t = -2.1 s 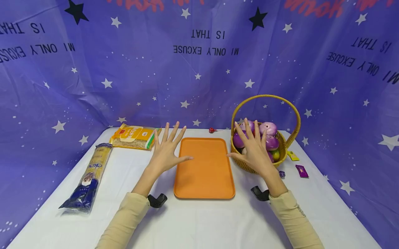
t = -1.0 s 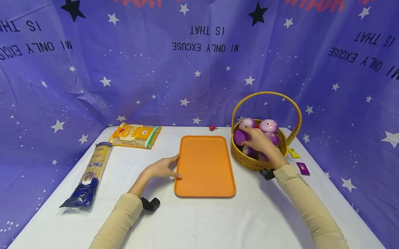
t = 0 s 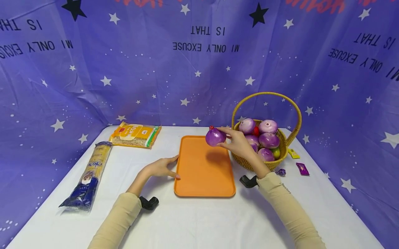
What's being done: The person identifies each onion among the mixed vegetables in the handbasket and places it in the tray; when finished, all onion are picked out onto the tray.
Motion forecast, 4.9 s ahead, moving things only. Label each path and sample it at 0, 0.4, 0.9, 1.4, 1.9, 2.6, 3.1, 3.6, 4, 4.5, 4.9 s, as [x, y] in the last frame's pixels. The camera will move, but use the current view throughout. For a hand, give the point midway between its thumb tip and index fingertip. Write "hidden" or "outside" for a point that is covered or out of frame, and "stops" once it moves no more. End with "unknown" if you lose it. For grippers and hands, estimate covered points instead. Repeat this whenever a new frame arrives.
deep purple onion: [215, 138] [199, 141] [189, 140] stops
white and purple onion: [252, 148] [252, 148] [252, 148] [252, 148] [252, 148] [252, 148] [249, 149] [249, 148] [247, 144] [227, 140] [212, 141]
right hand: [217, 136] [199, 139] [189, 138] [191, 138] [205, 143] [243, 148] [248, 152] [248, 149] [249, 143] [230, 140] [213, 140]

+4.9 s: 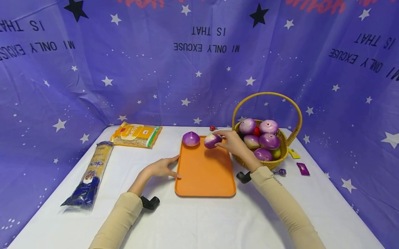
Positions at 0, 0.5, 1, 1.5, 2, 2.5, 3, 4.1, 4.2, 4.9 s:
right hand: [214, 139] [210, 136] [211, 138] [212, 137] [221, 141] [241, 137] [246, 126] [245, 123] [245, 124] [245, 134]

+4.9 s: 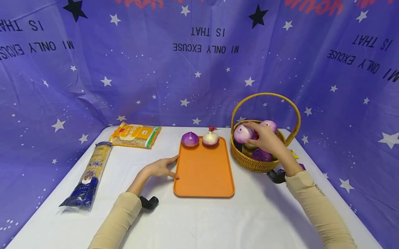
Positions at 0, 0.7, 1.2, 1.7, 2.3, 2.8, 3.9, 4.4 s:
pale purple onion: [243, 133] [210, 151] [197, 153] [194, 151] [196, 154] [201, 152] stops
right hand: [244, 134] [210, 151] [195, 152] [193, 150] [196, 153] [211, 152] [264, 144] [266, 142]

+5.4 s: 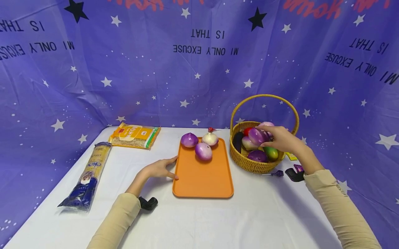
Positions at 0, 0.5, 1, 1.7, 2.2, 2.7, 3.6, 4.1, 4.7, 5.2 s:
purple onion: [258, 136] [232, 143] [216, 150] stops
pale lilac onion: [267, 126] [267, 126] [267, 126] [267, 126] [267, 126] [267, 126] [264, 129] [264, 130] [263, 128] [254, 132]
right hand: [258, 138] [232, 145] [215, 151] [213, 150] [218, 151] [239, 145] [260, 129] [262, 129] [262, 129] [252, 131]

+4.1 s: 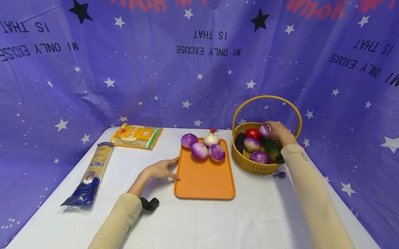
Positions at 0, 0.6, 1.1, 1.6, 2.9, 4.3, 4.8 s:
pale lilac onion: [266, 131] [265, 129] [256, 133] [233, 145] [199, 165] stops
right hand: [264, 130] [264, 130] [255, 132] [230, 147] [198, 166] [252, 152] [255, 157]

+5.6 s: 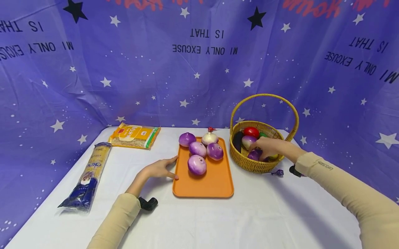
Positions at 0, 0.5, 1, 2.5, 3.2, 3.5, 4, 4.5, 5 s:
purple onion: [256, 155] [254, 154] [253, 154] [217, 165] stops
right hand: [254, 158] [253, 156] [252, 158] [217, 163] [224, 152] [239, 142] [247, 141] stops

